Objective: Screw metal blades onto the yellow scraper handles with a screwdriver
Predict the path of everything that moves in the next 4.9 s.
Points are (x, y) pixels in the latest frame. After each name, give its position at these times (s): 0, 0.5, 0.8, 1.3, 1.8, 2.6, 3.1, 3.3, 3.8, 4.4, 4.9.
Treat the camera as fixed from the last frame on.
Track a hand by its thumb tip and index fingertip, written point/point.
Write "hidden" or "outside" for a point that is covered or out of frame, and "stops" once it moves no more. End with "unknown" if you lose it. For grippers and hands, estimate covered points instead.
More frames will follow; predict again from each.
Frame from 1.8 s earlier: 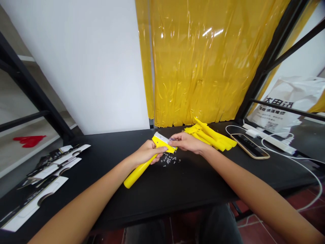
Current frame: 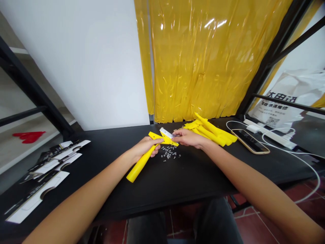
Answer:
yellow scraper handle: (145, 158) (145, 157) (144, 160) (142, 159) (140, 155) (127, 149) (134, 142) (126, 135) (127, 139) (128, 151) (126, 149)
metal scraper blade: (167, 134) (166, 131) (163, 135) (160, 135) (166, 127) (182, 133) (181, 133) (181, 134) (181, 134) (182, 134) (183, 132)
yellow plastic clamp plate: (169, 140) (168, 137) (166, 144) (162, 141) (165, 133) (178, 137) stops
small purple-handled screwdriver: hidden hidden hidden hidden hidden hidden (181, 143) (165, 144) (130, 144) stops
left hand: (166, 140)/(162, 145) (165, 139)/(160, 145) (166, 139)/(164, 144) (162, 135)/(160, 142) (160, 133)/(159, 140) (143, 140)/(136, 124) (143, 128)/(139, 124) (135, 118)/(137, 121) (138, 119)/(141, 123) (146, 139)/(143, 147) (146, 141)/(139, 149)
right hand: (171, 141)/(173, 142) (169, 138)/(171, 139) (167, 141)/(170, 144) (168, 135)/(168, 139) (170, 132)/(174, 137) (187, 130)/(190, 131) (169, 128)/(168, 129) (153, 137)/(152, 138) (139, 137)/(143, 137) (184, 133)/(185, 134) (185, 134)/(186, 134)

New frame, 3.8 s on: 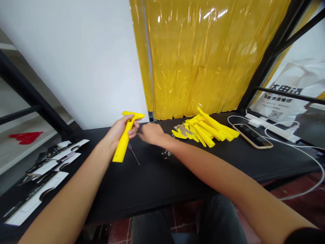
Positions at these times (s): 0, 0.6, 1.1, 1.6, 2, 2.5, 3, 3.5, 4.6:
yellow scraper handle: (125, 137) (127, 150) (125, 148) (141, 151) (143, 154) (143, 155) (142, 156) (142, 156) (139, 155)
metal scraper blade: (182, 130) (182, 131) (184, 128) (170, 127) (166, 125) (158, 132) (162, 136) (163, 136) (158, 138)
left hand: (136, 117)/(140, 121) (145, 136)/(143, 145) (145, 139)/(138, 148) (160, 135)/(158, 137) (165, 137)/(163, 138) (164, 136)/(162, 138) (166, 137)/(164, 142) (165, 135)/(164, 142) (160, 136)/(156, 145)
right hand: (138, 135)/(142, 134) (184, 130)/(185, 130) (185, 130)/(186, 130) (172, 124)/(172, 126) (166, 130)/(171, 132) (163, 134)/(163, 133) (161, 135)/(167, 137) (162, 136)/(167, 137) (178, 144)/(171, 133)

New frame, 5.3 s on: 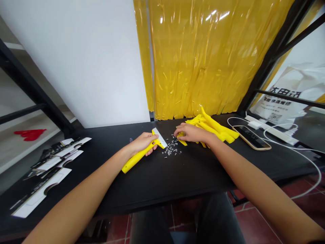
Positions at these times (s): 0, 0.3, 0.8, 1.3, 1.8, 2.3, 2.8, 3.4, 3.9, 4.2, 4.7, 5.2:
yellow plastic clamp plate: (181, 139) (182, 140) (180, 140) (180, 139) (176, 135) (171, 135) (172, 133) (176, 123) (174, 127) (170, 132) (165, 135) (162, 138)
right hand: (178, 138)/(173, 138) (178, 140)/(176, 141) (180, 134)/(178, 134) (179, 136)/(181, 133) (180, 138)/(180, 139) (173, 137)/(177, 137) (175, 135)/(176, 137) (173, 125)/(178, 123) (174, 126)/(170, 116) (171, 125)/(174, 120) (163, 138)/(166, 138) (161, 140)/(164, 141)

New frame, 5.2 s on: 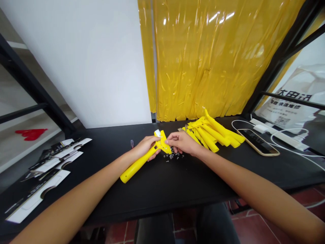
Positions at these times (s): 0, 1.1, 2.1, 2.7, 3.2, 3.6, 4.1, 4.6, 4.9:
metal scraper blade: (160, 138) (166, 141) stops
left hand: (161, 138)/(162, 145) (167, 147)/(164, 148) (165, 144)/(163, 146) stops
right hand: (163, 143)/(167, 145) (163, 145)/(169, 147) (165, 141)/(165, 143) (165, 143)/(168, 145) (165, 143)/(167, 145) (164, 143)/(166, 145) (185, 155)/(184, 153) (180, 155)/(179, 155) (180, 149)/(180, 153)

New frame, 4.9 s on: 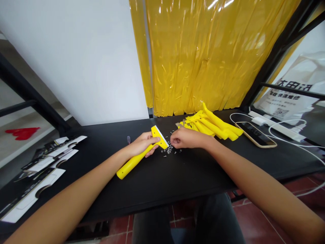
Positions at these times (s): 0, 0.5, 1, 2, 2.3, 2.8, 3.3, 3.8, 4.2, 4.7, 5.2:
yellow scraper handle: (138, 158) (138, 158) (140, 162) (140, 161) (139, 158) (141, 146) (137, 146) (147, 138) (135, 151) (135, 152) (140, 155)
metal scraper blade: (162, 136) (162, 136) (165, 137) (167, 140) (166, 141) (169, 136) (164, 134) (158, 129) (151, 124) (152, 125) (153, 127)
yellow plastic clamp plate: (159, 138) (159, 138) (162, 139) (164, 142) (162, 142) (165, 137) (160, 136) (155, 131) (150, 127) (151, 129) (151, 130)
small silver screw: hidden (172, 144) (159, 133) (160, 136) (160, 137) hidden hidden hidden (145, 125) (145, 126) (147, 129)
left hand: (162, 139)/(159, 143) (163, 139)/(159, 143) (166, 141)/(162, 143) (167, 144)/(163, 151) (165, 144)/(161, 142) (157, 144)/(164, 131) (152, 140)/(160, 130) (155, 134)/(158, 130) (156, 133)/(153, 140) (156, 133)/(153, 141) (158, 135)/(157, 141)
right hand: (177, 144)/(177, 148) (174, 145)/(173, 147) (161, 136)/(160, 136) (160, 138)/(160, 138) (159, 142)/(161, 139) (162, 134)/(165, 134) (165, 131)/(166, 137) (175, 144)/(173, 144) (173, 144)/(172, 144) (172, 144)/(172, 145) (168, 135)/(167, 136)

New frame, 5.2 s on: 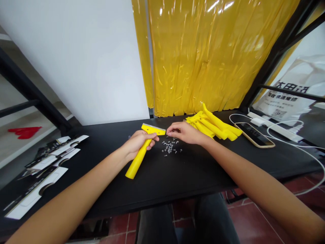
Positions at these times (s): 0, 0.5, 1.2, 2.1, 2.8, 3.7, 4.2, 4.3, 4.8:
yellow scraper handle: (141, 154) (141, 154) (142, 156) (134, 145) (130, 141) (147, 154) (147, 154) (147, 155) (143, 150)
metal scraper blade: (154, 127) (153, 127) (155, 128) (141, 116) (135, 112) (157, 129) (157, 129) (157, 129) (147, 123)
yellow plastic clamp plate: (153, 130) (152, 131) (154, 132) (141, 121) (136, 115) (156, 132) (156, 132) (157, 133) (147, 126)
small purple-handled screwdriver: hidden hidden hidden hidden (150, 126) (169, 119) (168, 122) stops
small silver screw: (148, 129) (147, 129) (150, 130) (135, 120) (130, 117) (151, 132) (151, 131) (152, 131) (142, 126)
small silver screw: hidden (167, 143) (163, 133) (147, 120) (142, 114) (161, 133) (162, 133) (162, 134) (153, 127)
left hand: (159, 134)/(158, 141) (158, 135)/(157, 140) (161, 137)/(160, 142) (147, 126)/(147, 128) (140, 121)/(140, 119) (161, 136)/(161, 138) (161, 136)/(161, 140) (162, 136)/(162, 140) (155, 130)/(154, 133)
right hand: (169, 135)/(168, 136) (171, 143)/(167, 144) (165, 133)/(163, 134) (167, 122)/(168, 128) (147, 120)/(149, 125) (172, 117)/(172, 115) (168, 123)/(167, 120) (167, 125)/(166, 121) (166, 127)/(168, 124)

